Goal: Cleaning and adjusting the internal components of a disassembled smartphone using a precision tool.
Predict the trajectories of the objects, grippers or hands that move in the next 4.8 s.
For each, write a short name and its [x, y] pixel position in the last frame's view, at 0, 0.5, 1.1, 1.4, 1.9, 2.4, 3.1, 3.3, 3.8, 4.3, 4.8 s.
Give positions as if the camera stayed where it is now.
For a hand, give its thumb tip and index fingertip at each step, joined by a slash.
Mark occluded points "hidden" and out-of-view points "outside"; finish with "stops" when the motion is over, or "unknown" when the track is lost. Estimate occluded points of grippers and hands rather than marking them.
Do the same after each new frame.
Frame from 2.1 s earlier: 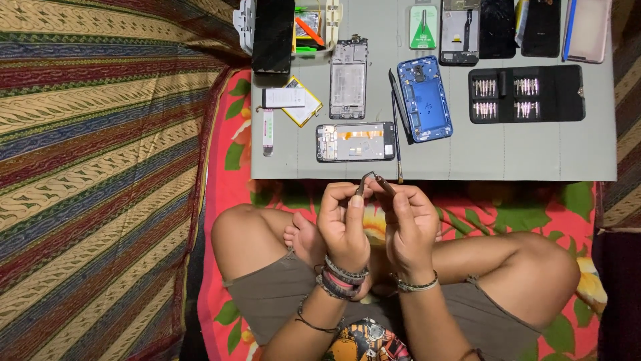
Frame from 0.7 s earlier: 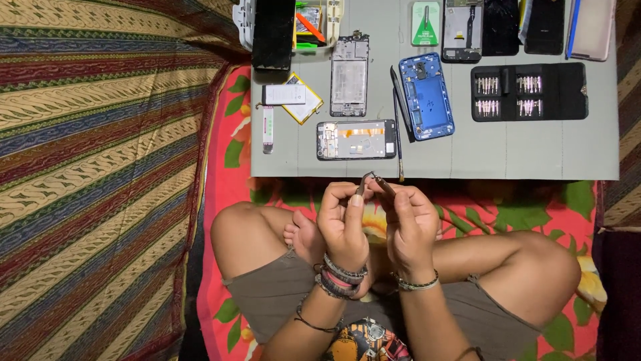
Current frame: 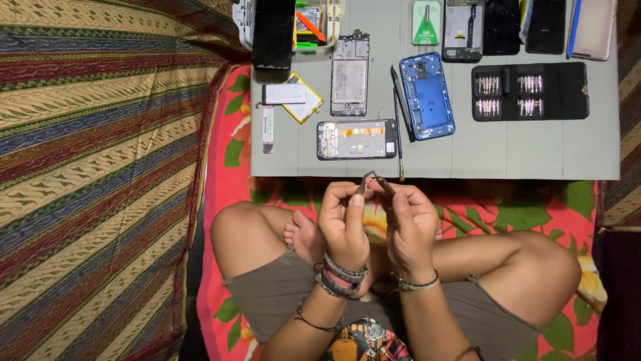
curved metal tweezers: [361, 190] [362, 189] [340, 171] [327, 164] [326, 108] [321, 124] [323, 122] stops
gold precision screwdriver: [391, 191] [392, 190] [429, 169] [441, 158] [443, 136] [429, 130] [420, 134] stops
left hand: [359, 194]/[364, 193] [362, 193]/[366, 192] [339, 179]/[340, 173] [328, 170]/[328, 166] [324, 112]/[325, 108] [324, 120]/[325, 116] [328, 121]/[327, 116] stops
right hand: [400, 192]/[384, 194] [401, 192]/[385, 192] [437, 176]/[432, 174] [447, 165]/[447, 162] [451, 142]/[451, 141] [434, 125]/[436, 129] [425, 128]/[424, 131] stops

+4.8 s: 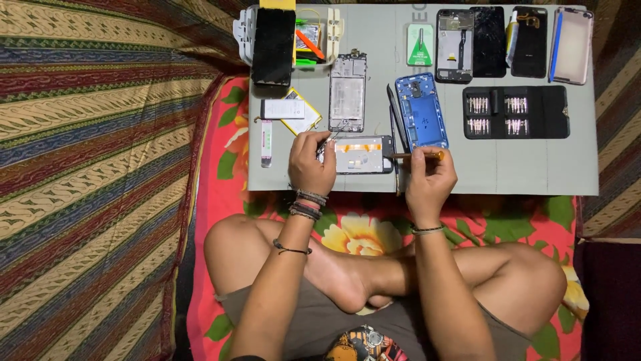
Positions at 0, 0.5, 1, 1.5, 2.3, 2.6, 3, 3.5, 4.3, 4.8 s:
curved metal tweezers: [327, 141] [328, 144] [337, 151] [338, 149] [338, 150] [338, 150] [338, 150] [338, 150] [345, 153] [358, 156]
gold precision screwdriver: [415, 155] [415, 155] [415, 155] [416, 153] [414, 153] [414, 153] [414, 153] [414, 152] [399, 149] [395, 146]
left hand: [330, 142]/[330, 136] [331, 143]/[332, 140] [339, 151]/[339, 150] [340, 151]/[340, 149] [340, 151]/[340, 150] [341, 152]/[340, 149] [341, 152]/[340, 150] [340, 153]/[339, 150] [346, 154]/[345, 152] [364, 157]/[369, 138]
right hand: [418, 149]/[418, 151] [420, 148]/[419, 151] [418, 148]/[417, 152] [416, 144]/[417, 151] [416, 144]/[418, 154] [417, 143]/[418, 154] [418, 142]/[418, 154] [417, 140]/[417, 155] [384, 149]/[397, 151] [385, 151]/[393, 152]

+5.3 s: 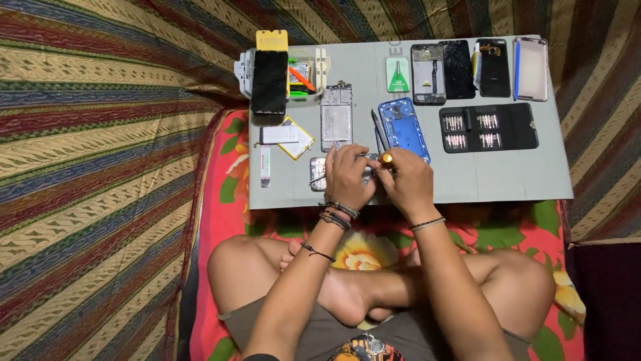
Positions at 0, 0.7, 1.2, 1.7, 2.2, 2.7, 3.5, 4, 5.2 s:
left hand: [369, 171]/[372, 168] [348, 165]/[357, 149] [373, 169]/[369, 167] stops
right hand: [376, 165]/[383, 164] [381, 161]/[382, 159] [371, 166]/[374, 156] [379, 164]/[373, 157] [373, 162]/[372, 159] [370, 163]/[374, 153] [375, 164]/[374, 162] [375, 167]/[371, 152] [374, 166]/[372, 163]

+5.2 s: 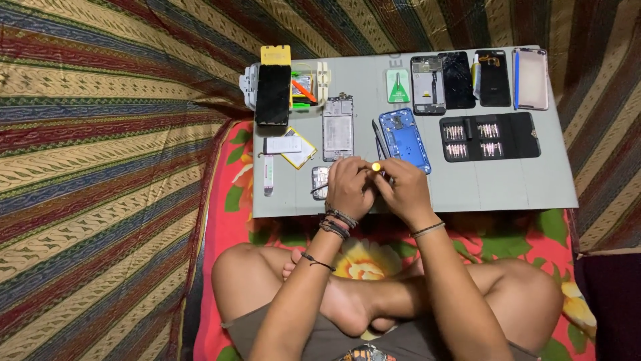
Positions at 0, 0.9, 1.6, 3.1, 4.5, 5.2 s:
curved metal tweezers: [330, 185] [329, 185] [329, 185] [341, 182] [351, 169] [353, 167]
gold precision screwdriver: [376, 168] [377, 170] [380, 173] [417, 173] [414, 160] [427, 157]
left hand: [371, 180]/[372, 178] [370, 178]/[373, 176] [372, 175]/[372, 178] [345, 189]/[341, 178] [353, 170]/[351, 165] [355, 169]/[353, 164]
right hand: [375, 174]/[373, 171] [374, 173]/[379, 174] [373, 175]/[372, 174] [430, 174]/[427, 168] [413, 172]/[406, 163] [430, 174]/[420, 161]

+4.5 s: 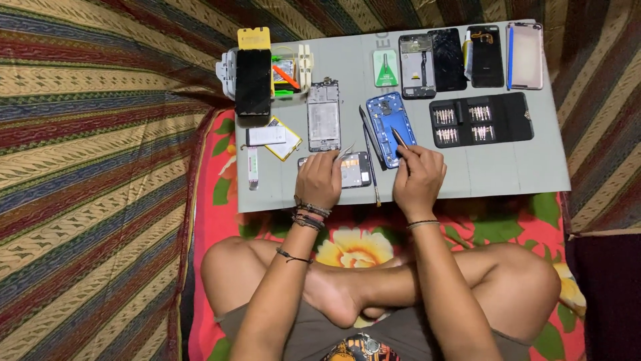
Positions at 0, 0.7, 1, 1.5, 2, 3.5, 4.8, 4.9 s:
curved metal tweezers: [338, 157] [339, 156] [342, 157] [343, 157] [375, 154] [387, 145] [417, 134] [418, 135]
gold precision screwdriver: [404, 145] [416, 142] [422, 147] [424, 147] [421, 147] [417, 144] [423, 147] [424, 147]
left hand: [340, 158]/[338, 153] [341, 157]/[339, 152] [344, 159]/[342, 153] [345, 159]/[342, 154] [378, 157]/[377, 150] [388, 145]/[386, 141] [412, 142]/[414, 133] [412, 138]/[413, 134]
right hand: [402, 158]/[395, 149] [419, 160]/[409, 146] [423, 159]/[418, 148] [429, 156]/[426, 145] [425, 154]/[423, 145] [419, 153]/[418, 142] [431, 150]/[426, 143] [432, 151]/[427, 143]

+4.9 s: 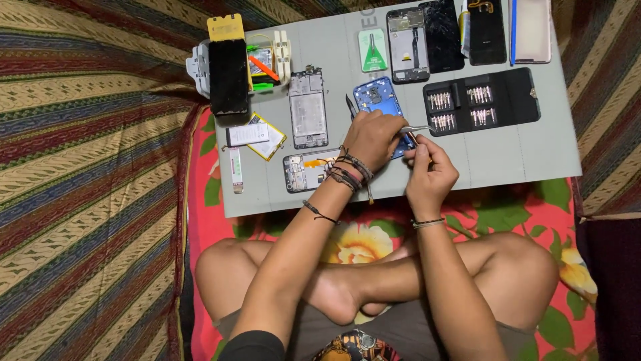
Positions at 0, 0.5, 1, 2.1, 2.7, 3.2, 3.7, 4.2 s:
curved metal tweezers: [409, 128] [385, 117] [381, 116] [302, 131] [335, 128] [353, 135] [358, 132] [362, 135]
left hand: [402, 132]/[402, 127] [377, 124]/[379, 118] [379, 129]/[375, 118] [305, 134]/[302, 128] [337, 130]/[341, 130] [357, 135]/[357, 135] [361, 135]/[361, 128] [364, 136]/[362, 132]
right hand: [423, 146]/[418, 137] [429, 146]/[425, 134] [430, 146]/[428, 133] [416, 151]/[415, 141] [411, 154]/[411, 143] stops

